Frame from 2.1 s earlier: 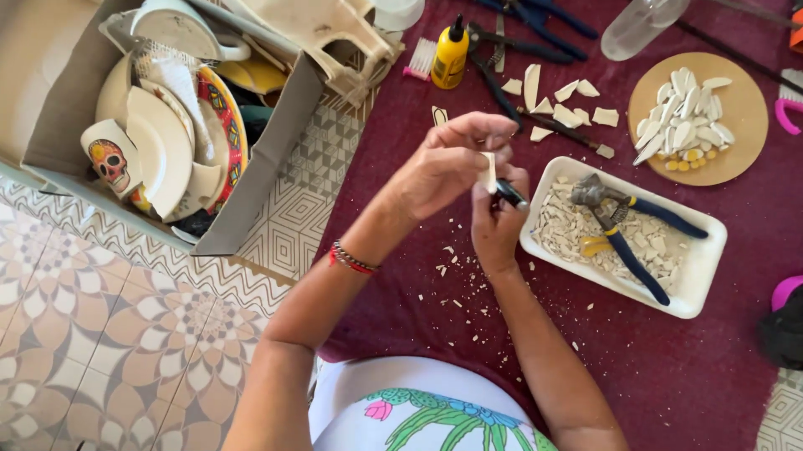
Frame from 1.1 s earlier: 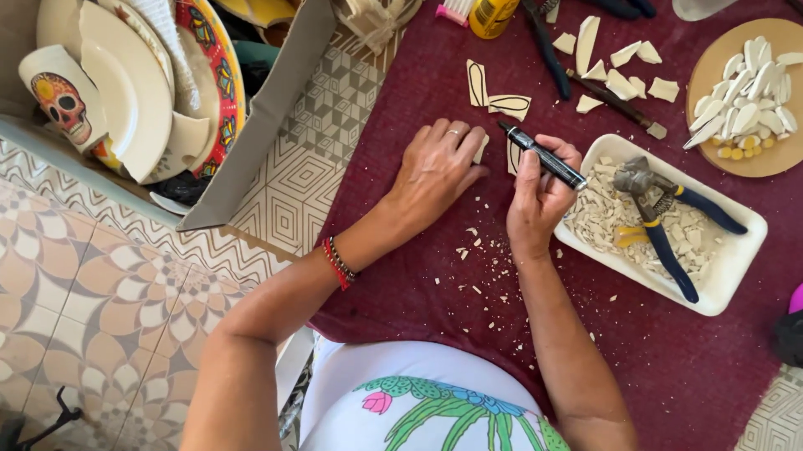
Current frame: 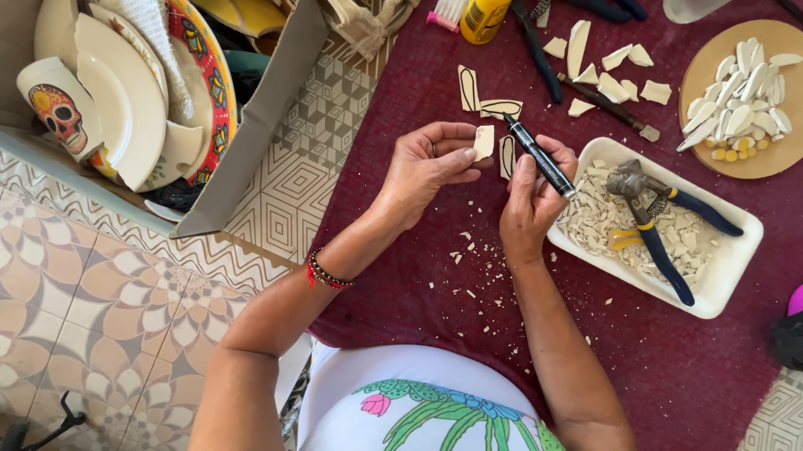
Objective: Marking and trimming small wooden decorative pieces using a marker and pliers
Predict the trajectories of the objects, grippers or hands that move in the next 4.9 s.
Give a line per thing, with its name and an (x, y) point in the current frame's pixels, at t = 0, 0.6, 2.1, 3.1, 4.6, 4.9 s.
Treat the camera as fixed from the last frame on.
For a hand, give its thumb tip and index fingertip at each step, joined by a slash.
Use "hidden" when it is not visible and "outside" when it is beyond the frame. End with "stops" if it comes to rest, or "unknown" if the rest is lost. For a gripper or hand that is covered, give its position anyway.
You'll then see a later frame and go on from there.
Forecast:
black marker pen: (538, 155) (535, 156) (500, 166) (499, 169) (505, 178) (507, 178)
small cream ceramic shard: (483, 142) (485, 142) (457, 162) stops
left hand: (475, 153)/(476, 131) (476, 154)/(478, 132) (440, 191)/(452, 173) stops
right hand: (528, 158)/(535, 143) (527, 158)/(533, 142) (491, 161)/(495, 155) (488, 163)/(492, 160) (493, 170)/(497, 173) (497, 172)/(501, 176)

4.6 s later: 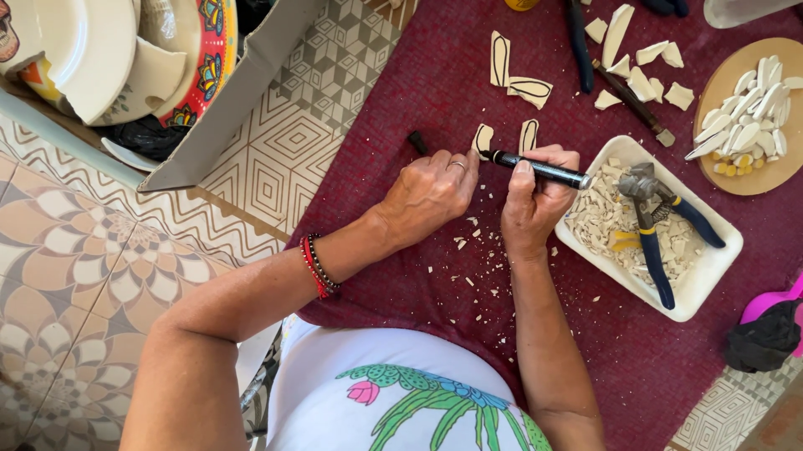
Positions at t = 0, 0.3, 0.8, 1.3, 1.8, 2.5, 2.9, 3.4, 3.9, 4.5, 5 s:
black marker pen: (537, 168) (539, 169) (541, 160) (533, 155) (533, 157) (537, 161) (539, 164) (540, 168) (542, 170) (577, 164) (593, 158)
small cream ceramic shard: (482, 140) (482, 140) (482, 142) (483, 141) (482, 142) (482, 142) (482, 141) (482, 141) (483, 141) (501, 140) (524, 123)
left hand: (461, 175)/(473, 154) (459, 175)/(472, 155) (461, 175)/(472, 156) (461, 175)/(472, 155) (459, 174)/(472, 154) (461, 175)/(472, 155) (461, 175)/(472, 155) (462, 174)/(473, 156) (460, 173)/(472, 155) (487, 167)/(503, 132) (489, 142)/(518, 82)
right hand: (527, 158)/(528, 162) (530, 160)/(532, 165) (532, 151)/(533, 149) (524, 148)/(527, 141) (526, 149)/(529, 144) (532, 151)/(534, 151) (530, 153)/(534, 156) (533, 157)/(536, 163) (534, 160)/(537, 167) (568, 156)/(570, 148) (584, 155)/(592, 138)

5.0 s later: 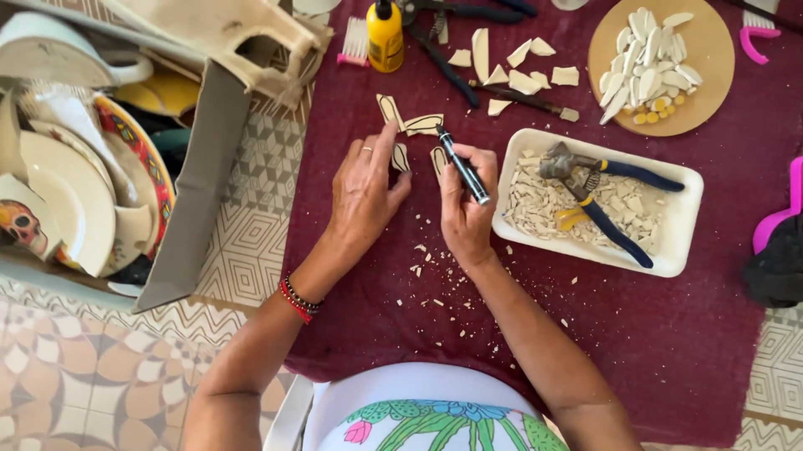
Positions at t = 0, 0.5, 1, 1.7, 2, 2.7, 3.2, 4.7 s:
small cream ceramic shard: (400, 158) (398, 149) (395, 139) stops
small cream ceramic shard: (460, 58) (460, 58) (460, 58) hidden hidden hidden (546, 52) hidden
left hand: (402, 178)/(393, 126) (446, 105)/(454, 85) (442, 14)/(476, 4) (432, 78)/(455, 73) (496, 47)/(499, 64) (541, 37)/(537, 49) (535, 66)/(549, 38) (491, 66)/(475, 37)
right hand: (452, 165)/(454, 149) (451, 166)/(463, 144) (457, 167)/(462, 147) (456, 164)/(461, 145) (456, 170)/(459, 148) (448, 173)/(453, 151) (450, 173)/(453, 152) (451, 185)/(453, 154)

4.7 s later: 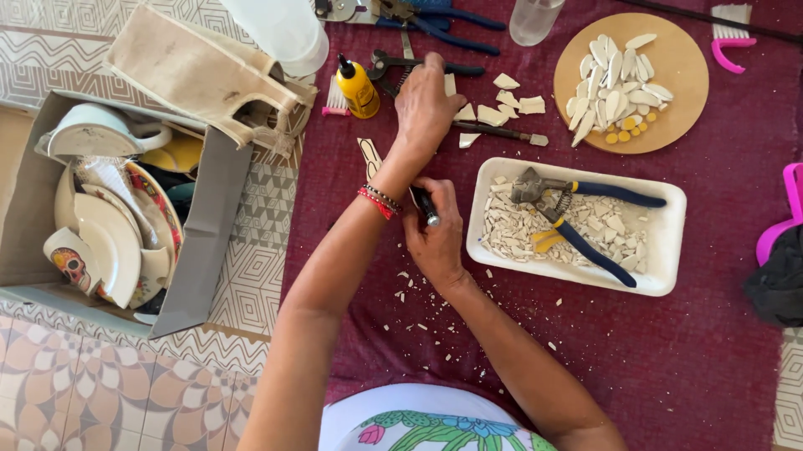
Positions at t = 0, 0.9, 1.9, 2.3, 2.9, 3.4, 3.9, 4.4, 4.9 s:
black marker pen: (424, 204) (414, 203) hidden hidden (408, 196) (408, 195) (414, 201) (413, 202) (387, 211)
long tapered cream ceramic shard: (449, 86) (418, 108) (348, 212) (344, 219) (351, 207) (353, 209) (355, 221) (349, 215) (346, 218)
left hand: (462, 101)/(441, 77) (416, 102)/(426, 82) (280, 172)/(419, 159) (292, 174)/(399, 170) (357, 204)/(360, 160) (367, 198)/(357, 174) (357, 213)/(362, 220) (352, 204)/(344, 180) (349, 203)/(341, 183)
right hand: (418, 213)/(415, 185) (403, 206)/(405, 187) (422, 182)/(437, 159) (421, 190)/(426, 170) (393, 201)/(399, 182) (394, 201)/(399, 182) (403, 202)/(408, 189) (404, 201)/(405, 197) (376, 209)/(385, 209)

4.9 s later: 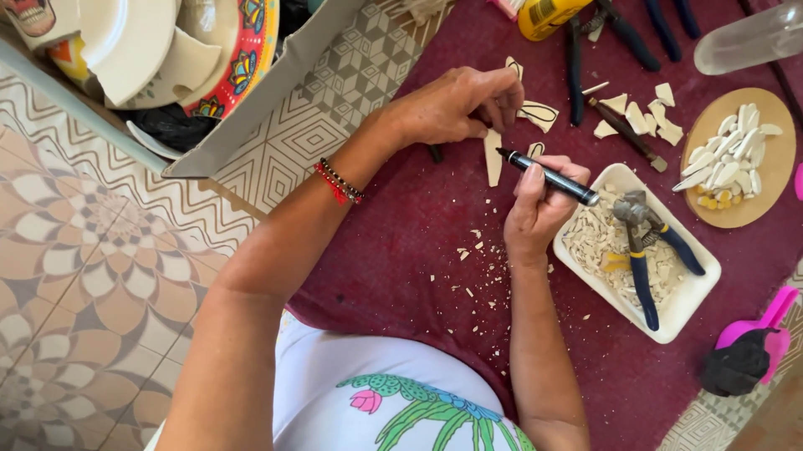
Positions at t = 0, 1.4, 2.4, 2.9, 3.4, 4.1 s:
black marker pen: (548, 175) (533, 172) (531, 176) (534, 178) (537, 181) (542, 185)
right hand: (539, 167)/(541, 171) (522, 164)/(526, 163) (521, 166)/(525, 167) (523, 169)/(527, 169) (524, 172)/(528, 175) (527, 177)/(530, 181)

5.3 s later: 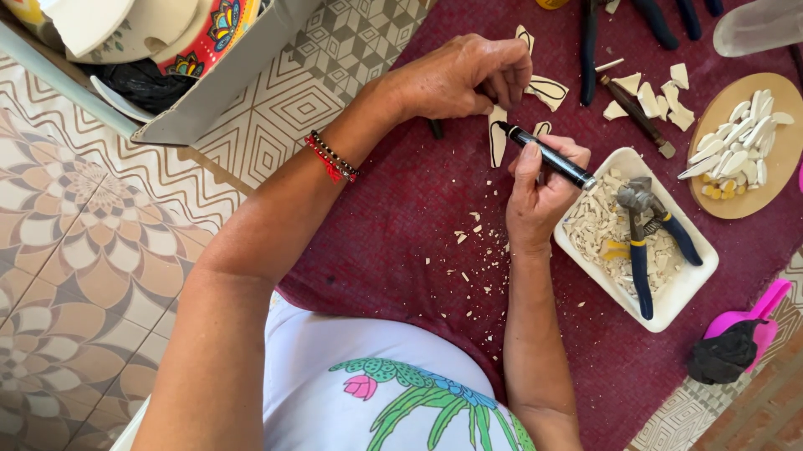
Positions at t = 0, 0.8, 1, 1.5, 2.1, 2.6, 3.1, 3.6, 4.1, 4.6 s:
black marker pen: (547, 154) (549, 155) (549, 157) (552, 160) (555, 167) (556, 169) (557, 172) (565, 182) (623, 132) (580, 121)
left hand: (485, 108)/(518, 89) (483, 108)/(519, 88) (485, 107)/(518, 88) (483, 107)/(518, 89) (483, 107)/(517, 89) (481, 107)/(516, 90) (482, 108)/(515, 90) (480, 109)/(517, 89) (503, 77)/(531, 59) (495, 133)/(509, 100)
right hand: (535, 145)/(539, 146) (537, 146)/(541, 148) (539, 147)/(541, 149) (543, 151)/(543, 150) (544, 156)/(545, 160) (544, 160)/(546, 166) (545, 164)/(547, 169) (552, 170)/(556, 178) (571, 158)/(618, 123) (547, 156)/(564, 126)

